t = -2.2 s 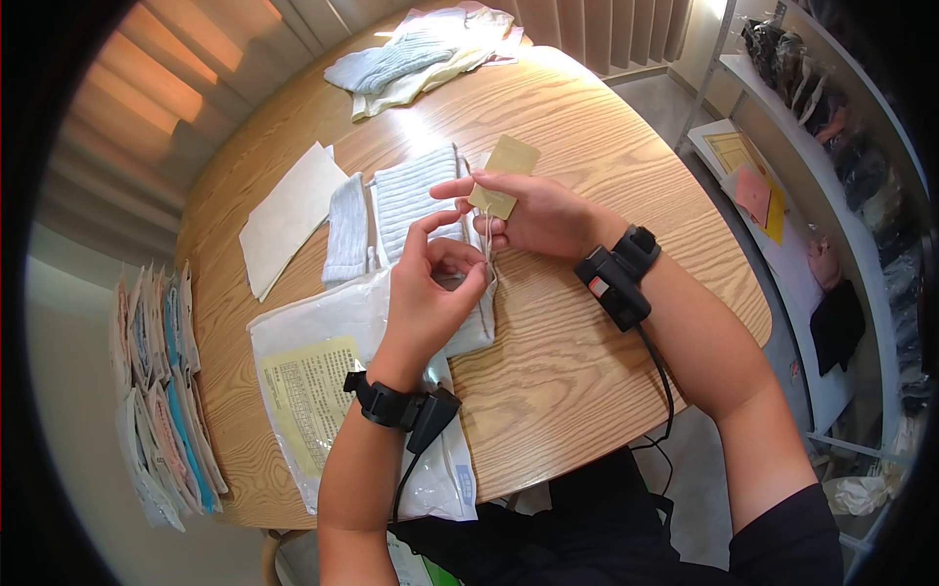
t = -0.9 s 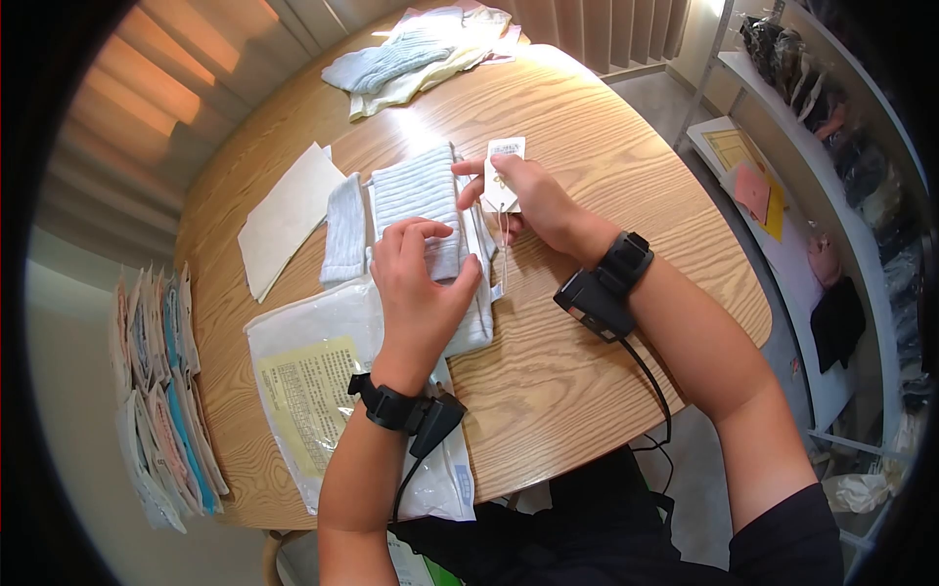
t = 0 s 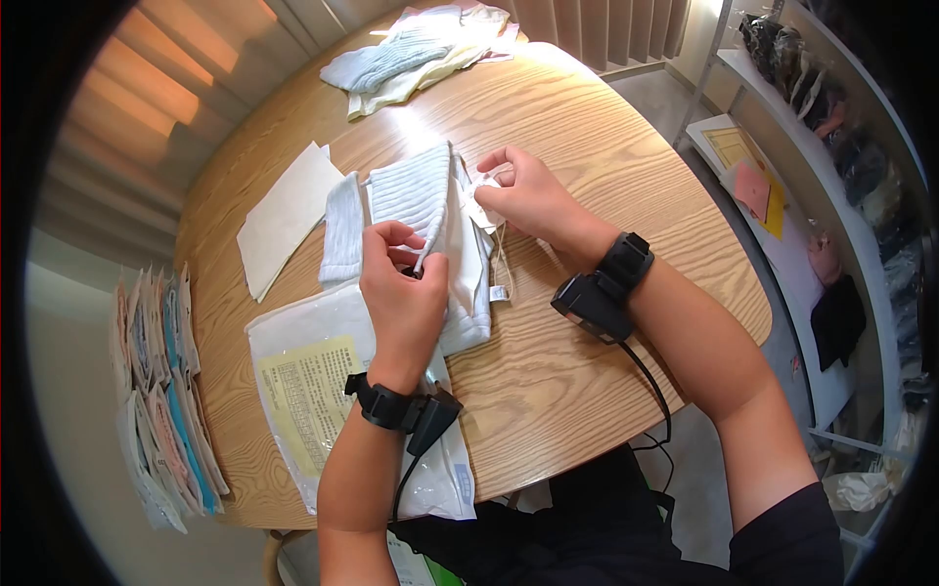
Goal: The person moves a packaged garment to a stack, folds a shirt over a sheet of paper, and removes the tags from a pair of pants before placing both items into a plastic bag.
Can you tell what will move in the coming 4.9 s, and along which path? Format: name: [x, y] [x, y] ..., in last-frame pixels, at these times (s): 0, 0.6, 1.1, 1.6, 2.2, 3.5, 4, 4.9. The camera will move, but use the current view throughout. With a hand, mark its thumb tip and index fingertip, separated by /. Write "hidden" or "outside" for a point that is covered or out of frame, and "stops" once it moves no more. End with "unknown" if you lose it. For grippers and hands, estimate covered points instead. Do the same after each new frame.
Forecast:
folded light blue ribbed garment set: [411, 218] [408, 219] [408, 220] [410, 220] [411, 222] [423, 244] [462, 187] [403, 332]
clear plastic bag with yellow label: [335, 393] [335, 393] [335, 393] [335, 393] [335, 393] [335, 393] [335, 393] [305, 464]
paper hang tag on string: [481, 204] [460, 220] [453, 233] hidden hidden hidden hidden hidden
left hand: [432, 259]/[414, 238] [431, 256]/[414, 242] [433, 257]/[415, 242] [432, 256]/[416, 245] [435, 256]/[426, 246] [439, 264]/[434, 224] [404, 325]/[374, 277] [351, 474]/[346, 468]
right hand: [476, 196]/[482, 172] [472, 209]/[461, 183] [458, 231]/[450, 215] [466, 271]/[448, 262] [488, 327]/[462, 310] [450, 233]/[454, 223] [503, 148]/[493, 137] [431, 263]/[413, 251]

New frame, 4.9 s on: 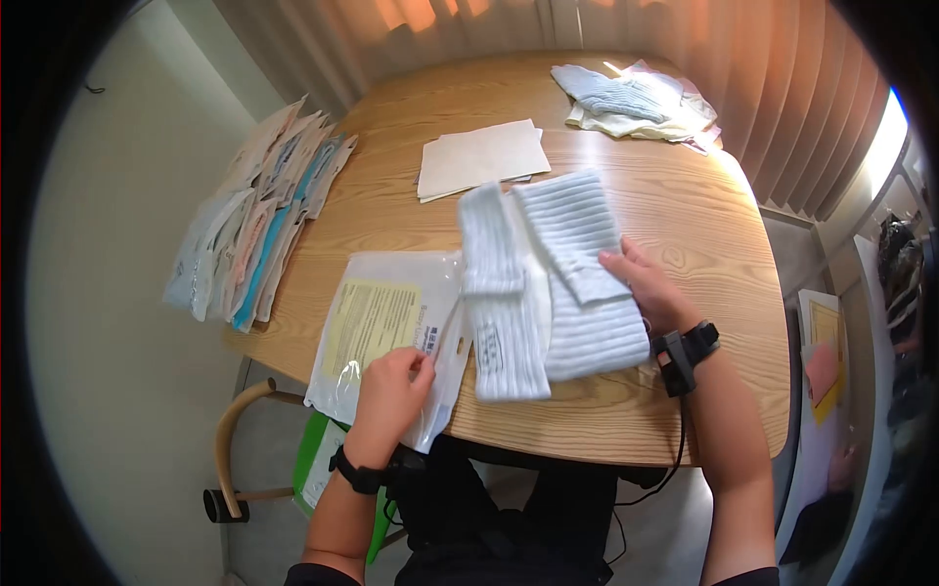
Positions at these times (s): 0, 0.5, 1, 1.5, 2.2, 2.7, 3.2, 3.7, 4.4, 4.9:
folded light blue ribbed garment set: [555, 286] [534, 328] [535, 325] [531, 328] [516, 309] [517, 312] [519, 315] [523, 315] [542, 306] [537, 305]
clear plastic bag with yellow label: [389, 334] [376, 316] [397, 332] [403, 332] [394, 302] [397, 313] [400, 320] [397, 319] [408, 306] [420, 309]
left hand: [428, 363]/[424, 357] [393, 339]/[392, 340] [460, 364]/[457, 358] [455, 391]/[450, 364] [450, 408]/[436, 349] [452, 417]/[444, 353] [472, 395]/[453, 354] [454, 404]/[454, 357] [486, 384]/[489, 333] [482, 433]/[484, 435]
right hand: [603, 254]/[589, 241] [576, 288]/[563, 264] [571, 287]/[556, 268] [566, 293]/[554, 275] [557, 307]/[543, 298] [551, 315]/[541, 281] [558, 312]/[571, 256] [511, 417]/[491, 405] [510, 392]/[492, 375] [582, 272]/[598, 226]

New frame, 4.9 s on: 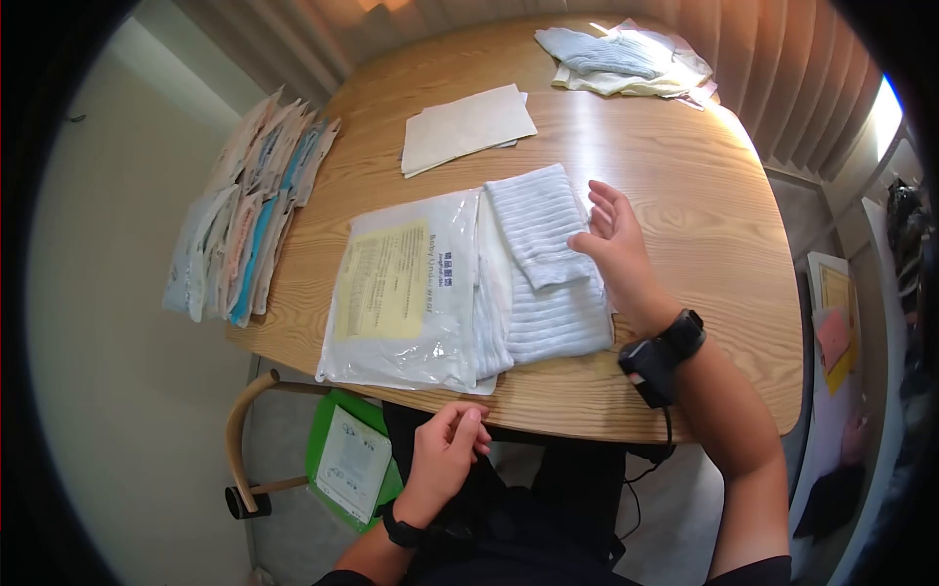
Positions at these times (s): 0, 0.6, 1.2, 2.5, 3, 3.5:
folded light blue ribbed garment set: [528, 275] [491, 292] [471, 296] [484, 287] [483, 293] [479, 323]
clear plastic bag with yellow label: [405, 289] [411, 249] [396, 243] [402, 255] [390, 270] [375, 300]
left hand: [477, 414]/[481, 416] [443, 373]/[459, 372] [398, 337]/[419, 310] [416, 333]/[434, 320] [487, 354]/[482, 328] [499, 369]/[491, 335]
right hand: [573, 238]/[589, 187] [539, 280]/[523, 278] [534, 299]/[512, 294] [543, 282]/[529, 277] [533, 294]/[515, 290] [527, 320]/[506, 321]

